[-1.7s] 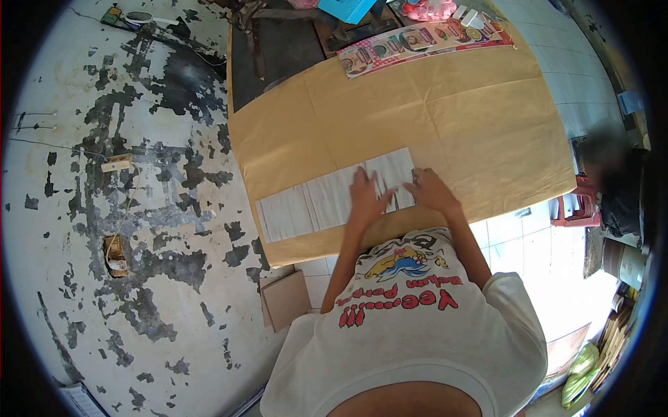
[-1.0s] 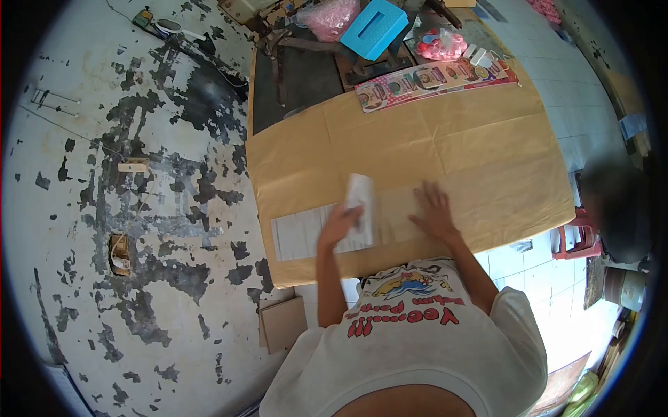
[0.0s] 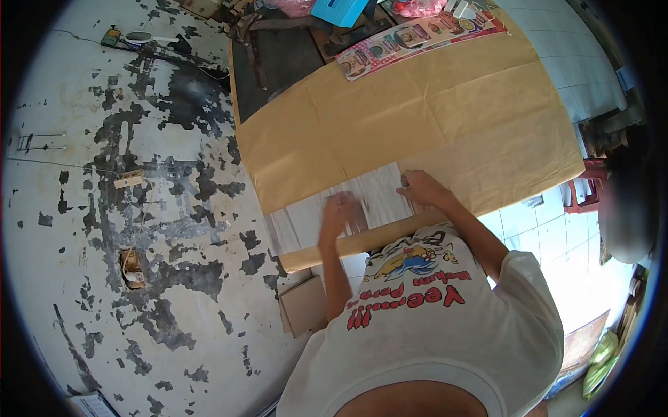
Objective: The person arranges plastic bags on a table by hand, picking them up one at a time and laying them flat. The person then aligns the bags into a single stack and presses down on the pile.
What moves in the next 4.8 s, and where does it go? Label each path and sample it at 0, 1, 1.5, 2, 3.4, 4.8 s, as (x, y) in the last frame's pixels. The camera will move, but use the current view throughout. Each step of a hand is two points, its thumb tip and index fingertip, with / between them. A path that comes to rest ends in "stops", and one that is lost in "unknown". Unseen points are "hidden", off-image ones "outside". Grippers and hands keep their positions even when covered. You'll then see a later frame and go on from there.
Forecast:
stack of long clear plastic bags: (339, 211) (310, 192) (351, 202) (351, 208) (332, 184) (336, 174)
left hand: (351, 201)/(345, 196) (196, 251)/(197, 243) (294, 216)/(284, 213) (388, 166)/(394, 175) (404, 157)/(374, 146) (383, 175)/(355, 167)
right hand: (399, 189)/(406, 182) (531, 115)/(536, 109) (413, 180)/(423, 173) (390, 200)/(382, 187) (413, 162)/(410, 148) (449, 148)/(457, 128)

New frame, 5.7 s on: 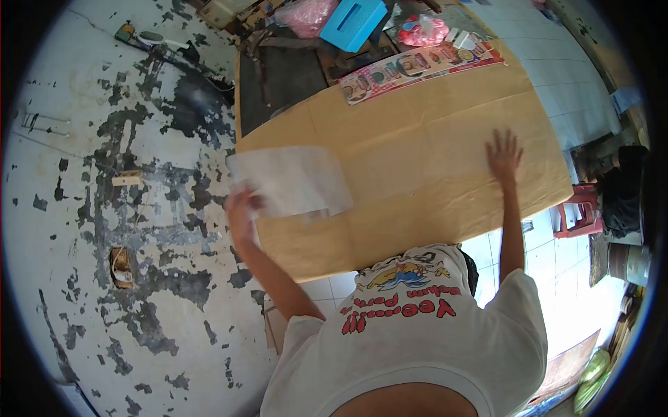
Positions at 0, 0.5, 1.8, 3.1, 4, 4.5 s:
stack of long clear plastic bags: (313, 182) (343, 192) (314, 192) (349, 188) (358, 209) (361, 204)
left hand: (245, 187)/(250, 184) (314, 207)/(297, 203) (193, 229)/(196, 220) (267, 191)/(273, 189) (360, 201)/(339, 192) (339, 207)/(318, 197)

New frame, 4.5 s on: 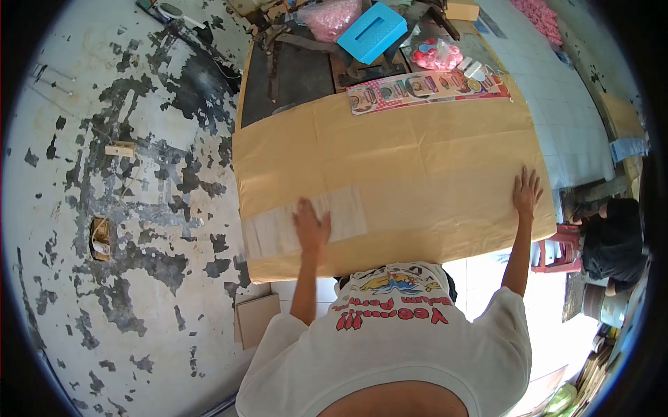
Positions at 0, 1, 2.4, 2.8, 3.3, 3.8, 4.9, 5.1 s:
stack of long clear plastic bags: (350, 213) (363, 210) (363, 244) (372, 242) (359, 232) (345, 185) (369, 205) (364, 205)
left hand: (327, 213)/(308, 200) (357, 201)/(350, 193) (346, 237)/(331, 223) (366, 239)/(352, 229) (372, 199)/(368, 197) (224, 175)/(224, 169) (281, 227)/(261, 218) (320, 221)/(298, 208)
right hand: (517, 178)/(526, 167) (518, 174)/(528, 166) (443, 198)/(452, 182) (481, 176)/(490, 164) (423, 209)/(427, 191) (521, 177)/(527, 165) (496, 163)/(507, 150) (421, 199)/(424, 178)

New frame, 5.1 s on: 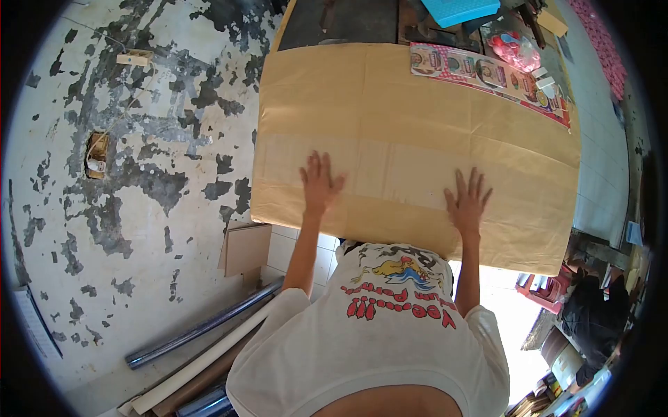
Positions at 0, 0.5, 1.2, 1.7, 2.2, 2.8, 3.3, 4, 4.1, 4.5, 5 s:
stack of long clear plastic bags: (397, 174) (414, 174) (448, 185) (457, 205) (454, 210) (495, 215) (498, 205) (479, 201) (482, 201) (473, 199) (467, 194)
left hand: (343, 176)/(323, 155) (371, 186)/(355, 159) (399, 179)/(394, 150) (370, 203)/(363, 175) (364, 207)/(358, 181) (472, 211)/(466, 183) (560, 249)/(569, 229) (550, 245)/(558, 227) (548, 249)/(556, 230) (517, 267)/(528, 243) (510, 273)/(522, 241)
right hand: (456, 189)/(466, 170) (518, 196)/(530, 185) (522, 204)/(533, 191) (545, 236)/(558, 244) (547, 233)/(561, 240) (568, 233)/(561, 228) (563, 248)/(559, 242) (627, 235)/(629, 218) (617, 217)/(623, 188) (371, 210)/(354, 187) (368, 221)/(359, 196)

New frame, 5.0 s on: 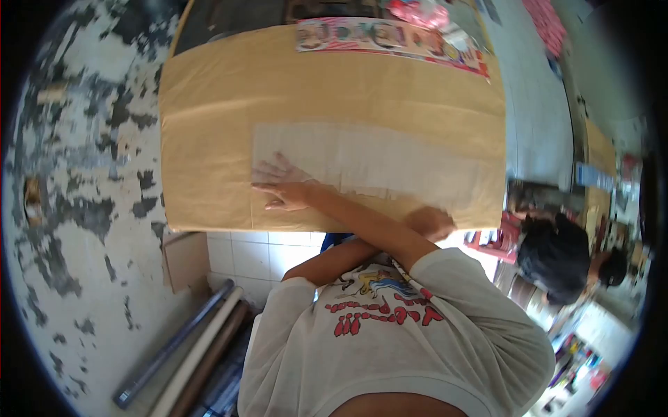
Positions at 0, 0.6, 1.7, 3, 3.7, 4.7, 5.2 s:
stack of long clear plastic bags: (365, 162) (390, 167) (370, 157) (328, 159) (307, 154) (283, 169) (284, 157)
left hand: (435, 235)/(443, 200) (418, 193)/(415, 155) (287, 169)/(251, 149) (206, 161)/(201, 165) (405, 195)/(405, 158) (394, 180)/(394, 157) (390, 183)/(392, 156)
right hand: (267, 208)/(253, 185) (444, 208)/(461, 184) (474, 169)/(479, 159) (484, 180)/(490, 175) (495, 185)/(503, 183) (562, 189)/(544, 99) (375, 129)/(383, 111)

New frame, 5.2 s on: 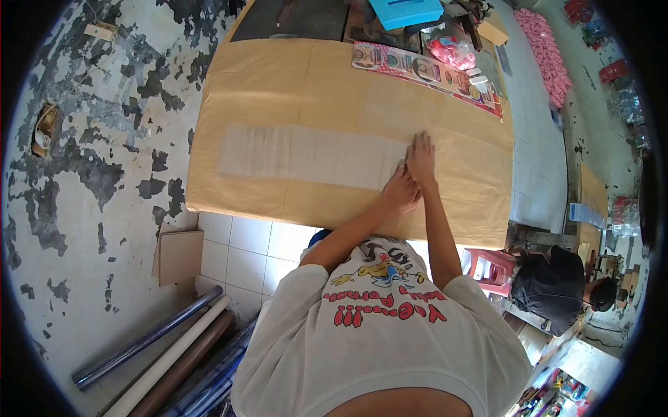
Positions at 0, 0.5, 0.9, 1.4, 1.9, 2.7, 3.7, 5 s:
stack of long clear plastic bags: (324, 157) (327, 157) (326, 158) (315, 147) (313, 159) (323, 154) (330, 158) (337, 159)
left hand: (419, 193)/(424, 169) (422, 191)/(426, 170) (422, 185)/(425, 163) (389, 202)/(394, 181) (414, 181)/(418, 161) (393, 186)/(398, 167) (231, 153)/(226, 140) (388, 172)/(390, 156)
right hand: (409, 147)/(417, 132) (401, 137)/(406, 124) (479, 94)/(489, 89) (251, 104)/(249, 85) (259, 169)/(260, 149) (227, 165)/(228, 140) (270, 164)/(268, 143) (521, 201)/(514, 185)

